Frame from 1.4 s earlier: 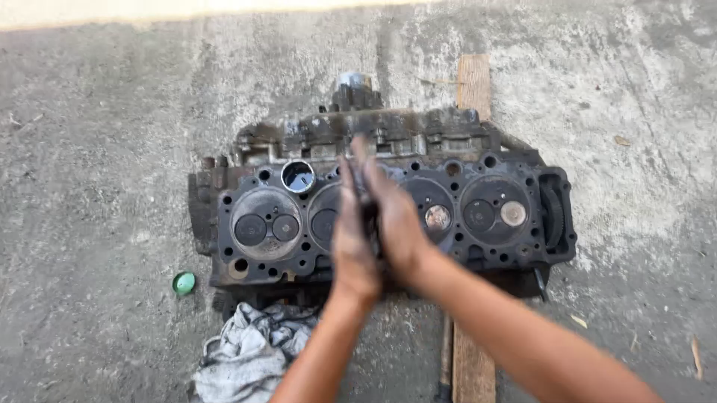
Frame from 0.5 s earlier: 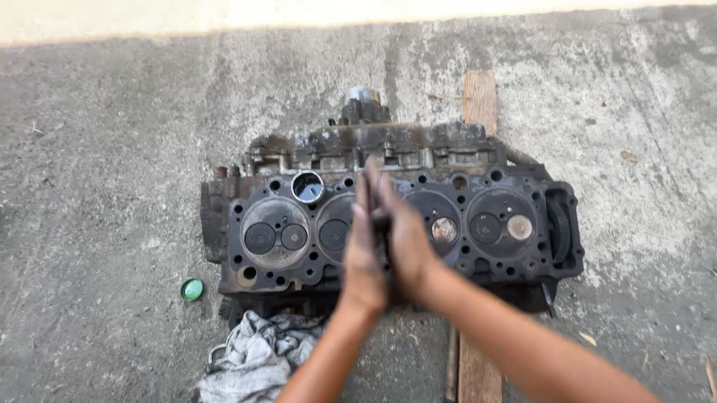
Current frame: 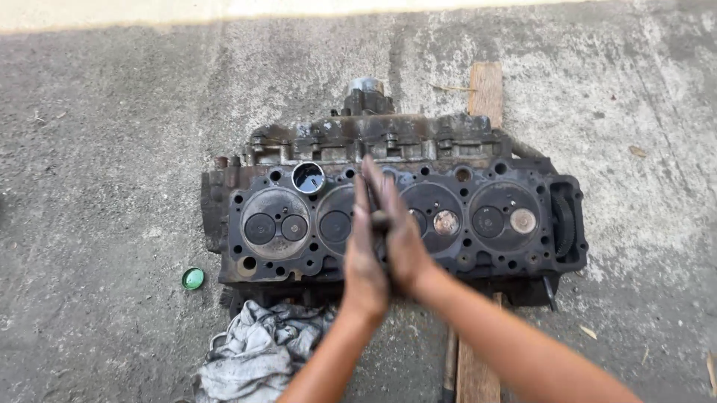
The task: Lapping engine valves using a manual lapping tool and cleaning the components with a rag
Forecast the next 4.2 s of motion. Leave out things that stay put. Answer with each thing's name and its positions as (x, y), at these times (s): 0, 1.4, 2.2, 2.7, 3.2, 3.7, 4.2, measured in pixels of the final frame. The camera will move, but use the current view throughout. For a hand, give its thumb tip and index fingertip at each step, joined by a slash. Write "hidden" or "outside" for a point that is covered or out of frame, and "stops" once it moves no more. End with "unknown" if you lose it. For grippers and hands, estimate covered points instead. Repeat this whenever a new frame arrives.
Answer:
dark valve lapping stick with suction cup: (379, 221) hidden (377, 226) (389, 218) (355, 236) (397, 219) (380, 225)
left hand: (352, 213)/(352, 181) (334, 182)/(338, 140) (355, 183)/(365, 154) (378, 200)/(371, 167) (323, 196)/(324, 159) (393, 204)/(381, 171) (320, 254)/(295, 219)
right hand: (387, 181)/(365, 154) (376, 218)/(360, 175) (378, 198)/(366, 167) (379, 177)/(367, 150) (363, 229)/(359, 196) (396, 184)/(380, 150) (389, 228)/(357, 194)

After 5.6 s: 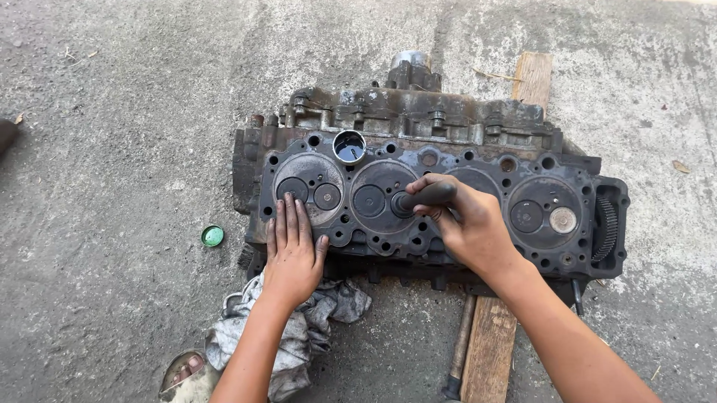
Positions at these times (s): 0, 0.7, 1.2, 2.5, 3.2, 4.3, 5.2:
dark valve lapping stick with suction cup: (426, 197) (425, 198) (423, 198) (433, 200) (433, 207) (409, 205) (435, 215)
right hand: (414, 205)/(413, 197) (408, 207)/(419, 190) (408, 210)/(413, 190) (435, 195)/(425, 150) (453, 149)/(418, 123) (438, 209)/(423, 155) (441, 168)/(442, 113)

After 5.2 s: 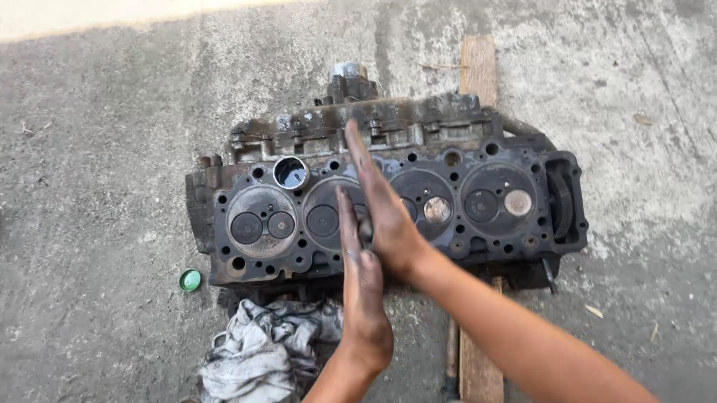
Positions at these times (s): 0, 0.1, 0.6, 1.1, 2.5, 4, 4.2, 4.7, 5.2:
dark valve lapping stick with suction cup: (364, 226) (363, 221) (336, 221) (316, 235) (320, 215) (354, 225) (355, 214) (363, 209) (315, 221)
left hand: (368, 254)/(346, 193) (362, 259)/(343, 198) (302, 200)/(303, 149) (247, 178)/(257, 129) (269, 161)/(273, 124) (335, 204)/(334, 162) (316, 215)/(318, 172) (339, 224)/(341, 174) (271, 195)/(282, 151)
right hand: (360, 178)/(352, 123) (370, 146)/(351, 107) (346, 211)/(334, 158) (339, 287)/(327, 217) (330, 234)/(329, 173) (361, 216)/(348, 175) (363, 178)/(342, 147) (372, 159)/(352, 130) (328, 222)/(327, 173)

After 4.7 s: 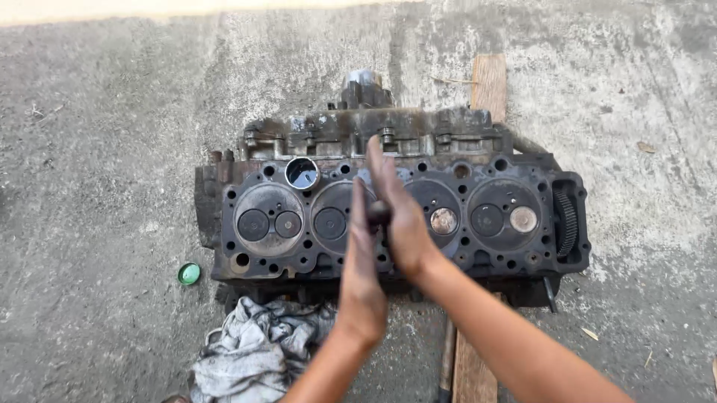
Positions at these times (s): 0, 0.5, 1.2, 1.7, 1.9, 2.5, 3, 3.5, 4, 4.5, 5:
dark valve lapping stick with suction cup: (378, 213) (328, 222) (376, 216) (374, 214) (375, 223) (382, 219) (343, 228) (392, 213) (352, 228) (377, 221) (356, 216)
left hand: (356, 225)/(357, 177) (288, 192)/(300, 151) (318, 259)/(282, 229) (323, 256)/(287, 227) (324, 256)/(288, 227) (368, 203)/(364, 170) (324, 190)/(339, 152) (378, 209)/(374, 165) (327, 212)/(344, 165) (369, 341)/(360, 324) unknown
right hand: (392, 165)/(370, 136) (342, 223)/(343, 176) (367, 225)/(370, 211) (366, 221)/(366, 217) (367, 223)/(366, 217) (388, 192)/(348, 148) (369, 236)/(353, 183) (391, 183)/(367, 144) (415, 164)/(389, 125) (461, 175)/(419, 141) (361, 227)/(346, 195)

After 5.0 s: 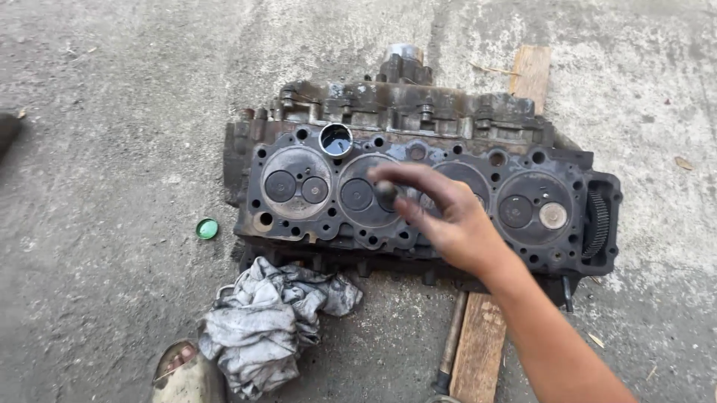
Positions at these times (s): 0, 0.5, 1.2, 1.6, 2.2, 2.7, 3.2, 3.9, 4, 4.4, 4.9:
dark valve lapping stick with suction cup: (387, 193) (390, 203) (425, 183) (375, 199) (421, 190) (393, 196) (400, 197) (392, 200) (386, 199) (410, 192) (383, 189)
right hand: (394, 202)/(381, 169) (398, 208)/(387, 183) (412, 139)/(402, 95) (386, 190)/(373, 145) (404, 183)/(396, 120) (410, 167)/(395, 133) (419, 147)/(410, 116) (401, 187)/(397, 139) (395, 174)/(392, 125) (420, 153)/(413, 112) (399, 180)/(389, 137)

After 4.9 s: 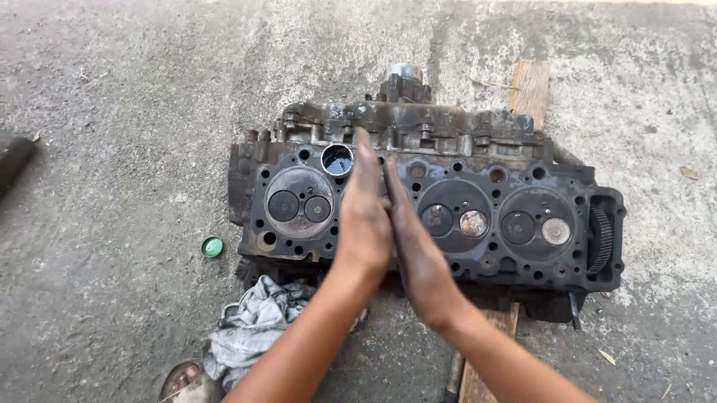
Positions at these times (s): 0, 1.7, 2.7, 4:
dark valve lapping stick with suction cup: (385, 204) (408, 213) (403, 211) (402, 199)
left hand: (368, 158)/(368, 132) (386, 203)/(389, 168) (396, 225)/(394, 170) (397, 223)/(394, 169)
right hand: (402, 197)/(391, 153) (416, 204)/(403, 164) (421, 198)/(402, 154) (420, 174)/(392, 146)

